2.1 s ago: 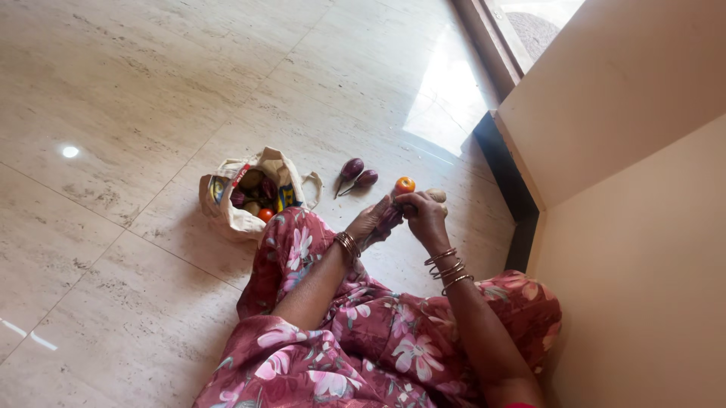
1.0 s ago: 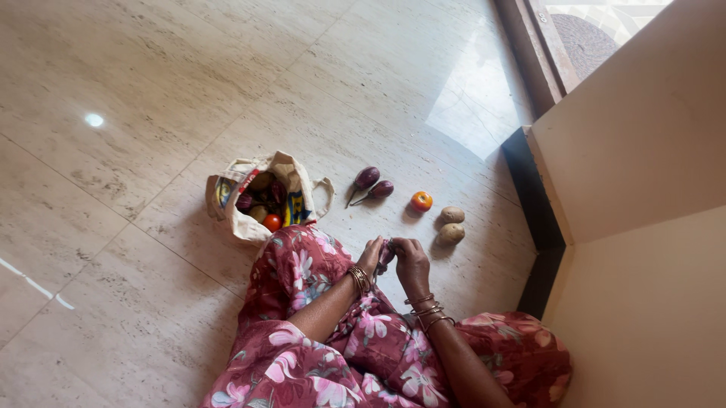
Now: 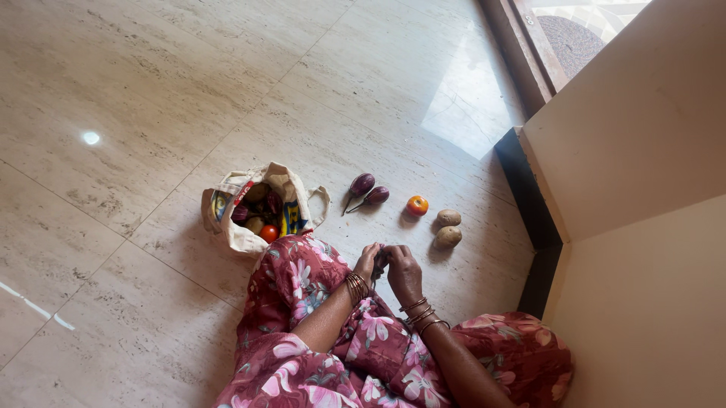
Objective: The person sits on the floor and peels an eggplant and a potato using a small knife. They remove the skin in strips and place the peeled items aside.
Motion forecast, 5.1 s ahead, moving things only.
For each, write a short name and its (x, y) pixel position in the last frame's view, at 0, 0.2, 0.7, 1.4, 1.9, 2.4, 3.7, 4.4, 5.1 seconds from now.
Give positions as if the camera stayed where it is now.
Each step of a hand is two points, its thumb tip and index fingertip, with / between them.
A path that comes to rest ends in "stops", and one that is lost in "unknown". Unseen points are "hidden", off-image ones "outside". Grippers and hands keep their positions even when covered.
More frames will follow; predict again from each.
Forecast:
right hand: (388, 258)/(385, 252) (386, 258)/(383, 251) (382, 262)/(380, 257) (382, 264)/(382, 261) (380, 279)/(374, 272) (379, 278)/(375, 273) (404, 250)/(401, 244) (393, 261)/(390, 253) (395, 261)/(392, 255)

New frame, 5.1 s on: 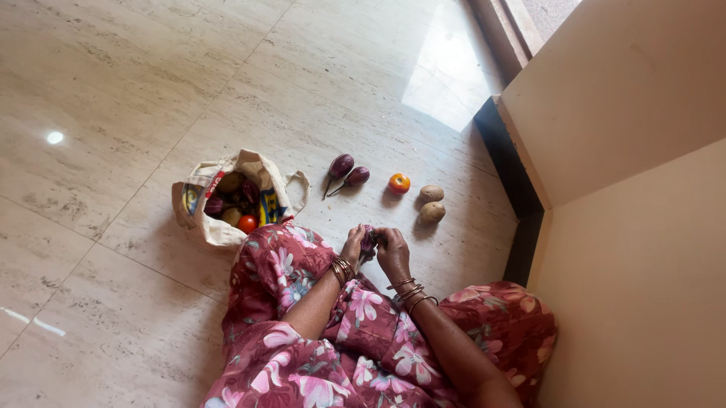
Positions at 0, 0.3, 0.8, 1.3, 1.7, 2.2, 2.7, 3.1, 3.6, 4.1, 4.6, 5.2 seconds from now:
left hand: (362, 221)/(370, 227) (365, 226)/(375, 233) (361, 222)/(370, 229) (361, 218)/(365, 222) (361, 221)/(366, 225) (361, 221)/(369, 225) (367, 223)/(372, 228) (355, 220)/(361, 221) (352, 217)/(355, 217) (355, 219)/(359, 218) (358, 221)/(363, 221) (361, 223)/(367, 225)
right hand: (381, 239)/(377, 232) (385, 239)/(384, 233) (380, 242)/(377, 237) (376, 249)/(375, 244) (375, 247)/(374, 242) (375, 247)/(374, 240) (382, 240)/(381, 234) (369, 250)/(367, 244) (365, 259)/(363, 254) (369, 252)/(364, 246) (371, 248)/(368, 243) (372, 247)/(370, 240)

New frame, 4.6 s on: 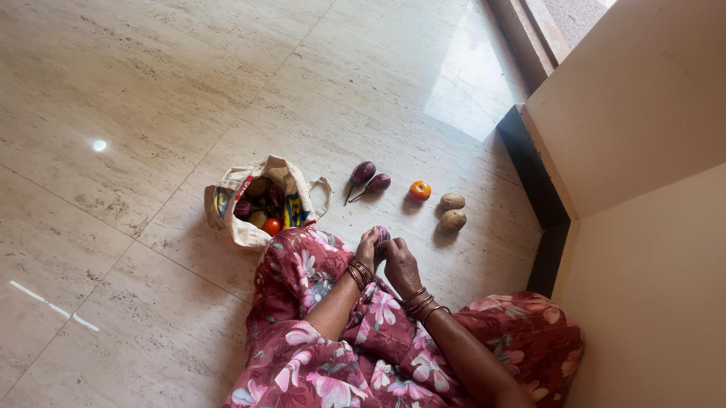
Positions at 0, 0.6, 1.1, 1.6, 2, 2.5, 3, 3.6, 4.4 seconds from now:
right hand: (387, 251)/(384, 245) (389, 250)/(386, 243) (388, 249)/(384, 243) (393, 241)/(391, 236) (400, 234)/(398, 229) (400, 234)/(398, 228) (398, 237)/(394, 229) (395, 233)/(392, 227) (381, 250)/(378, 244)

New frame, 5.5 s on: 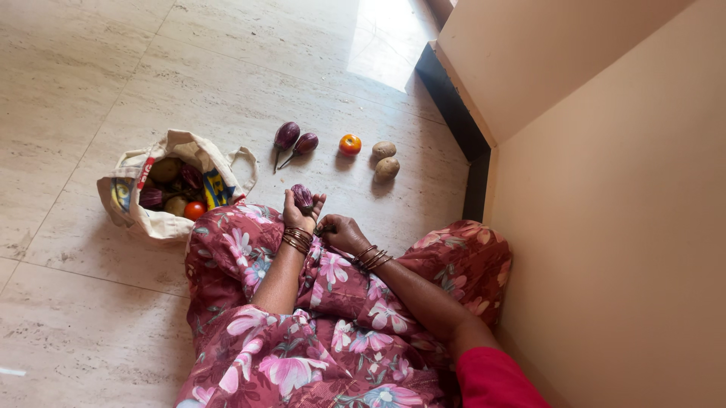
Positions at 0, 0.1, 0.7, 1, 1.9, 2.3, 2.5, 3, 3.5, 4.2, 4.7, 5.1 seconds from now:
small purple striped eggplant: (302, 197) (303, 198) (322, 202) (328, 206) (323, 204) (325, 203) (324, 201) (328, 208) (328, 210) (333, 212) (335, 217) (335, 217)
left hand: (285, 186)/(303, 190) (285, 188)/(306, 193) (309, 189)/(324, 200) (317, 189)/(330, 202) (310, 189)/(324, 198) (314, 186)/(326, 197) (310, 189)/(321, 193) (321, 192)/(327, 200) (318, 194)/(332, 199) (324, 196)/(335, 200) (328, 196)/(339, 205) (324, 196)/(336, 207)
right hand: (322, 233)/(319, 227) (322, 229)/(320, 223) (330, 211)/(327, 205) (340, 198)/(336, 192) (332, 211)/(327, 204) (333, 211)/(329, 205) (331, 216)/(326, 208) (338, 209)/(334, 203) (339, 210)/(335, 203) (346, 202)/(343, 198) stops

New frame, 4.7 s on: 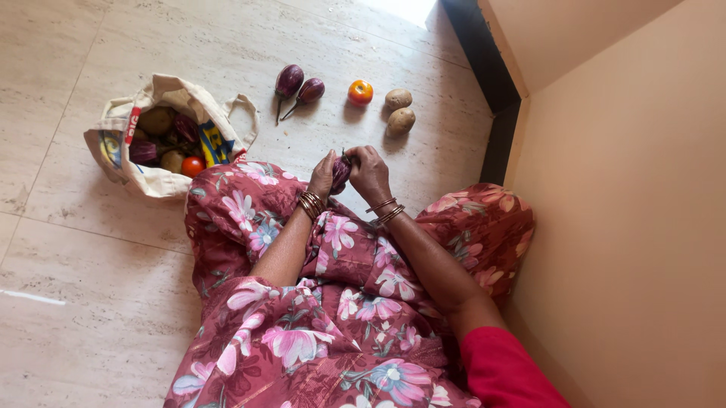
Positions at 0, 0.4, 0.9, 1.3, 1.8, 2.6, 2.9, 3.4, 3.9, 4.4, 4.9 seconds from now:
small purple striped eggplant: (339, 172) (339, 173) (336, 168) (330, 161) (329, 161) (329, 156) (335, 159) (336, 160) (329, 158) stops
left hand: (331, 149)/(343, 159) (327, 149)/(341, 161) (321, 148)/(341, 162) (318, 147)/(328, 158) (315, 150)/(324, 157) (312, 147)/(324, 154) (322, 148)/(334, 153) (324, 149)/(333, 157) (315, 151)/(326, 156) (317, 148)/(326, 155) (308, 152)/(322, 154)
right hand: (354, 159)/(350, 156) (354, 159)/(349, 154) (352, 158)/(348, 149) (336, 170)/(331, 164) (335, 176)/(329, 168) (334, 176)/(331, 166) (344, 161)/(343, 151) (342, 168)/(341, 158) (335, 176)/(331, 166) (338, 175)/(334, 165) (334, 179)/(331, 172)

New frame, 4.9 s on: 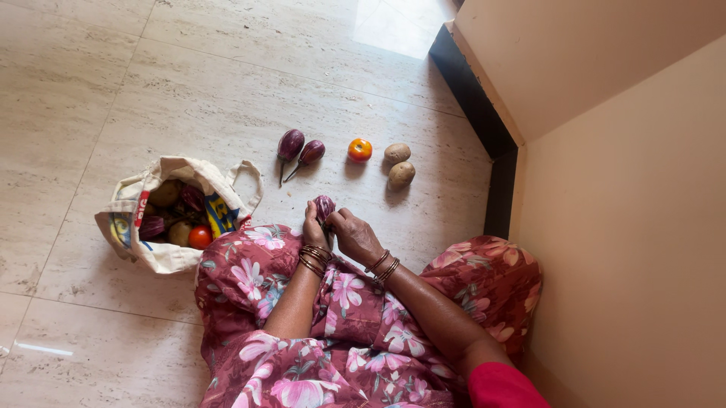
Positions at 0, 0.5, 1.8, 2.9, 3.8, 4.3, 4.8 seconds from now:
small purple striped eggplant: (324, 209) (335, 212) (346, 218) (334, 210) (323, 208) (311, 206) (321, 204)
left hand: (307, 201)/(321, 202) (321, 201)/(334, 199) (341, 204)/(350, 200) (319, 197)/(335, 202) (307, 199)/(318, 198) (293, 200)/(309, 199) (304, 198)/(316, 194)
right hand: (332, 229)/(329, 222) (348, 207)/(345, 202) (359, 200)/(356, 196) (342, 209)/(338, 204) (333, 228)/(329, 223) (331, 237)/(327, 231) (329, 229)/(326, 220)

